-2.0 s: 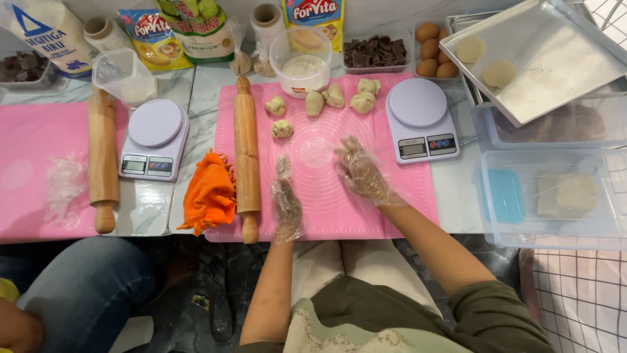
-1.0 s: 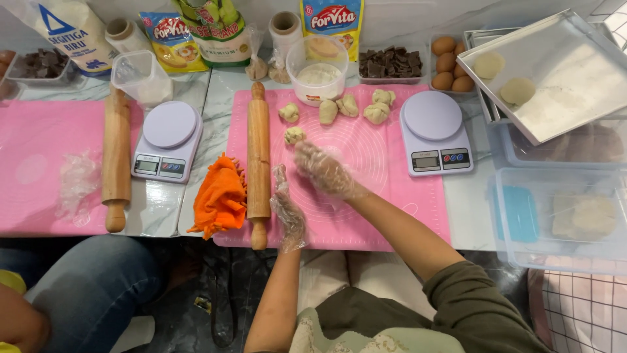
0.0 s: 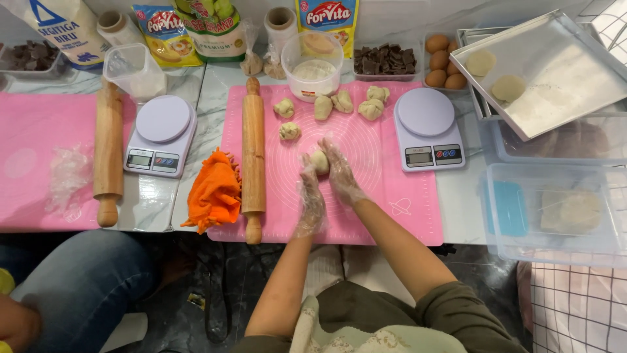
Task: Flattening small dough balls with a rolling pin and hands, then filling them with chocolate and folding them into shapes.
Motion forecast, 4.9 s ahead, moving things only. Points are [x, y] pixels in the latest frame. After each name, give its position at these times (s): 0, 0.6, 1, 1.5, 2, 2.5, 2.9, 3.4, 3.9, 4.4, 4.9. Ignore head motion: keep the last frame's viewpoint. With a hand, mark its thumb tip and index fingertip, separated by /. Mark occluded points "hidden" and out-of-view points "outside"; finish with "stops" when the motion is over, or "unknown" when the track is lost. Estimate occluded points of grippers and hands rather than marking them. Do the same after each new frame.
smooth round dough ball: [318, 162] [324, 170] [329, 165] [320, 171] [308, 170] [295, 170] stops
left hand: [295, 177]/[298, 157] [291, 177]/[303, 155] [269, 179]/[295, 156] [309, 157]/[318, 159] [310, 159]/[323, 155] [280, 157]/[291, 153] [279, 160]/[292, 152] [277, 161]/[291, 151] [275, 161]/[292, 151] [275, 163]/[291, 152] [283, 158]/[288, 154]
right hand: [325, 154]/[317, 141] [328, 169]/[319, 167] [319, 176]/[325, 154] [338, 162]/[332, 152] [322, 179]/[322, 161] [334, 132]/[335, 128] [321, 107]/[328, 109] [348, 132]/[353, 136] [351, 99]/[339, 109] [357, 147]/[373, 148] [413, 179]/[422, 187]

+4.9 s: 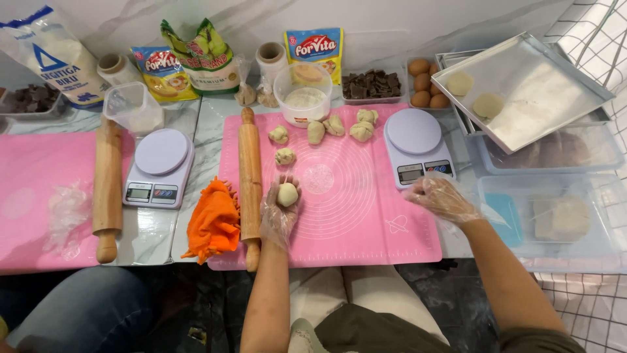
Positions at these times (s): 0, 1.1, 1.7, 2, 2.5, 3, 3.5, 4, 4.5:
smooth round dough ball: [287, 194] [285, 188] [284, 191] [284, 193] [284, 192] [284, 193] [303, 189] hidden hidden
left hand: [278, 183]/[283, 180] [271, 180]/[279, 173] [267, 188]/[278, 176] [263, 190]/[277, 177] [263, 190]/[277, 177] [263, 190]/[277, 178] [273, 186]/[298, 170] [317, 191]/[328, 184] [313, 192]/[333, 186]
right hand: [406, 197]/[415, 203] [302, 94]/[295, 92] [358, 112]/[354, 107] [329, 157]/[320, 156] [341, 125]/[336, 120] [304, 99]/[304, 97] [365, 122]/[340, 131] [314, 196]/[309, 189] [316, 206]/[315, 194]

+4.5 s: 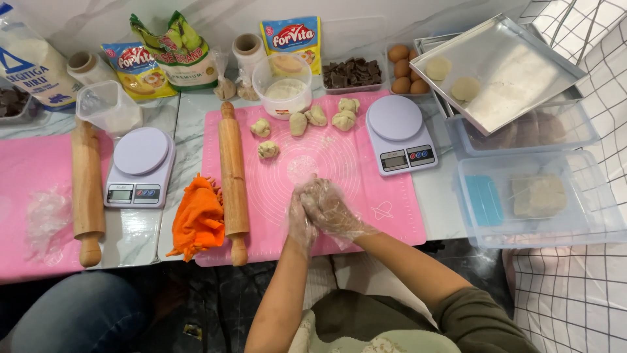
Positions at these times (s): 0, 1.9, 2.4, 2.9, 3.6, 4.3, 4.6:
left hand: [297, 186]/[317, 178] [302, 192]/[293, 172] [307, 198]/[302, 178] [276, 194]/[287, 172] [304, 208]/[316, 179] [308, 193]/[320, 171] [286, 189]/[299, 167]
right hand: [300, 199]/[299, 187] [322, 183]/[318, 166] [316, 190]/[313, 178] [336, 166]/[319, 157] [328, 190]/[328, 172] [316, 190]/[319, 177] [339, 171]/[334, 162]

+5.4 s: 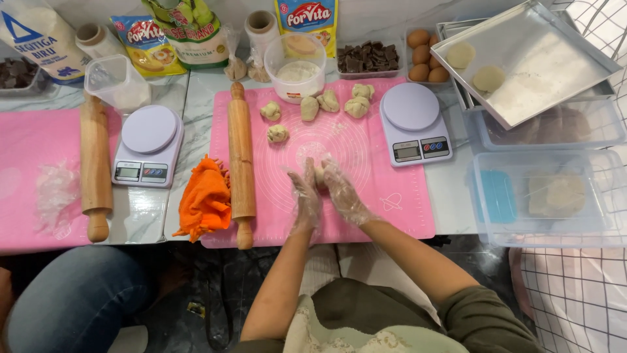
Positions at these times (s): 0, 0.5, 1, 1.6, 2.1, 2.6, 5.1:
left hand: [282, 190]/[293, 164] [266, 195]/[279, 176] [311, 190]/[310, 170] [277, 188]/[286, 168] [286, 204]/[292, 180] [291, 197]/[291, 175] [308, 183]/[307, 162]
right hand: [337, 169]/[329, 158] [329, 179]/[324, 166] [348, 157]/[340, 147] [330, 184]/[333, 161] [306, 199]/[305, 186] [308, 193]/[301, 176] [340, 165]/[333, 160]

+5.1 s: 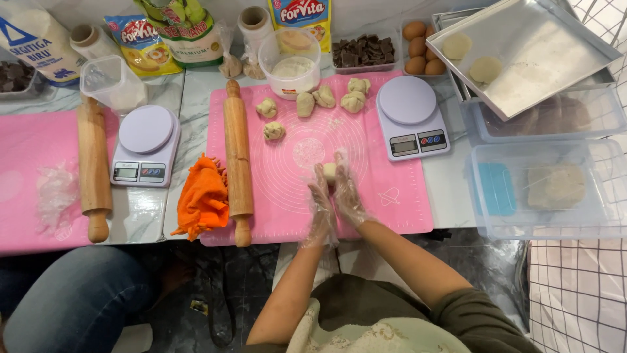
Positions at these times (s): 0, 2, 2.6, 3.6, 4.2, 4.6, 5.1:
smooth round dough ball: [330, 174] [307, 177] [314, 181] [312, 183] [315, 188] stops
left hand: [306, 180]/[304, 159] [294, 177]/[300, 165] [298, 171]/[308, 164] [305, 173]/[310, 169] [308, 176]/[313, 173] [309, 178]/[316, 176] [312, 178]/[318, 178]
right hand: [337, 161]/[330, 156] [323, 171]/[314, 163] [322, 190]/[315, 178] [315, 189]/[322, 183] [314, 191]/[320, 178] [327, 188]/[317, 172] [313, 197]/[321, 187]

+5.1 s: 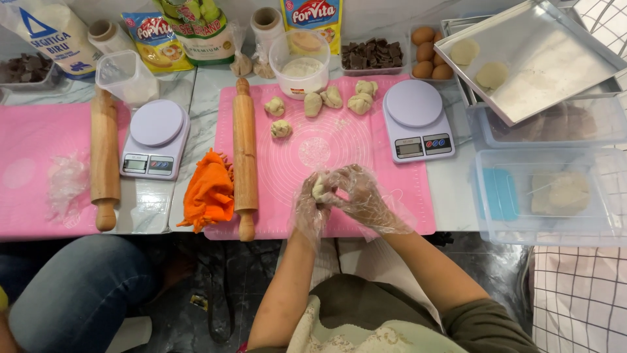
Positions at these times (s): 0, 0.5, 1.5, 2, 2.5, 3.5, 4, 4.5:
smooth round dough ball: [320, 187] [320, 183] [324, 179] [324, 174] [325, 178] [327, 185] [326, 173] [324, 174]
left hand: [318, 175]/[324, 174] [302, 175]/[320, 166] [289, 177]/[306, 162] [302, 181]/[312, 164] [292, 186]/[303, 158] [298, 204]/[306, 176] [304, 176]/[311, 161] [293, 191]/[298, 168]
right hand: [318, 194]/[326, 184] [339, 186]/[334, 172] [348, 168]/[341, 159] [327, 169]/[325, 158] [333, 166]/[325, 157] [326, 185]/[320, 168] [344, 173]/[345, 158] [355, 151]/[351, 138]

